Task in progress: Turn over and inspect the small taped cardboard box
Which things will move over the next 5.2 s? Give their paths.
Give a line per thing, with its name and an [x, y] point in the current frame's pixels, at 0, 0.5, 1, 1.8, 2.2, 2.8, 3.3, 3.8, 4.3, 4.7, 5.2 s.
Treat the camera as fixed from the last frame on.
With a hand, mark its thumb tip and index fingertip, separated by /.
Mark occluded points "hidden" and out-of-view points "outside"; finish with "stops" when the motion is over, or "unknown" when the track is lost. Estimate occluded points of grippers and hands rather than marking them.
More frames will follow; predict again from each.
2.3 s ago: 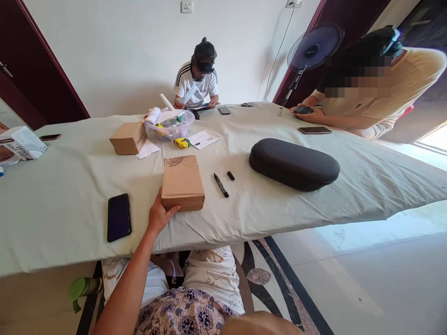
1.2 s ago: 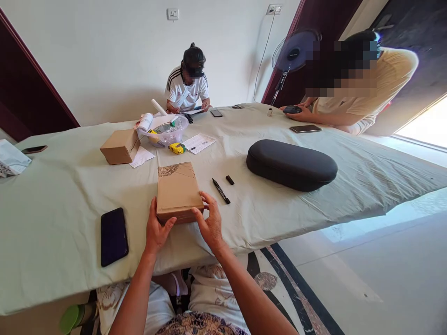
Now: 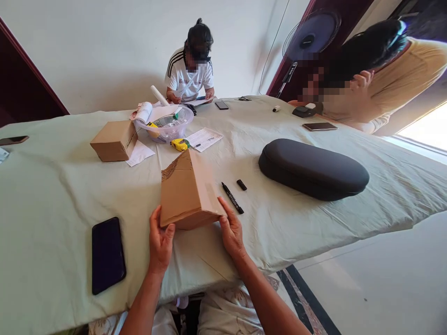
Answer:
small taped cardboard box: [189, 192] [182, 192] [174, 191] [189, 194] [190, 198] [183, 197] [179, 196] [191, 192] [189, 191] [172, 189] [180, 188]
left hand: [170, 223]/[160, 208] [176, 229]/[163, 211] [181, 224]/[168, 215] [174, 228]/[161, 209] [173, 230]/[158, 208] [175, 227]/[156, 208] [167, 226]/[155, 209] [173, 228]/[164, 211] [170, 223]/[161, 204] [159, 220]/[160, 209] [183, 223]/[169, 211]
right hand: [221, 214]/[218, 199] [201, 225]/[201, 205] [205, 223]/[208, 202] [220, 219]/[213, 211] [214, 229]/[213, 215] [193, 224]/[201, 217] [209, 216]/[205, 204] [226, 211]/[219, 199] [207, 220]/[211, 197] [193, 231]/[195, 204] [194, 225]/[202, 199]

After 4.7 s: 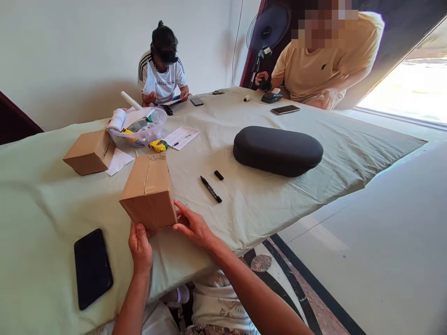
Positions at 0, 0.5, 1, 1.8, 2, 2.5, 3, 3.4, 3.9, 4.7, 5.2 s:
small taped cardboard box: [149, 193] [158, 190] [158, 190] [160, 194] [159, 197] [161, 196] [158, 198] [159, 199] [153, 200] [163, 195] [157, 198]
left hand: [138, 225]/[142, 214] [164, 223]/[151, 215] [164, 224]/[152, 216] [160, 229]/[145, 214] [158, 231]/[139, 214] [154, 223]/[145, 208] [158, 224]/[151, 212] [157, 225]/[150, 213] [147, 231]/[140, 217] [136, 227]/[138, 215] [142, 224]/[136, 212]
right hand: [173, 229]/[173, 203] [174, 223]/[180, 198] [177, 220]/[181, 202] [188, 212]/[184, 205] [185, 221]/[185, 200] [166, 218]/[169, 200] [179, 211]/[169, 200] [185, 217]/[177, 196] [180, 220]/[175, 203] [189, 211]/[188, 193] [180, 218]/[181, 199]

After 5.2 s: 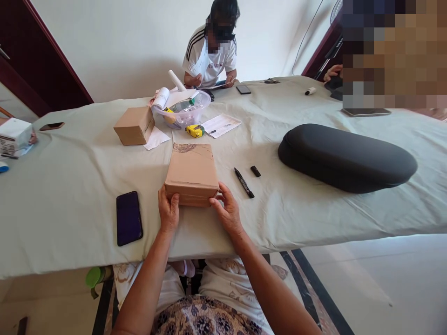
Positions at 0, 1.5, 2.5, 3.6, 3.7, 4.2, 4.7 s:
left hand: [175, 193]/[170, 183] [189, 196]/[176, 185] [191, 197]/[174, 189] stops

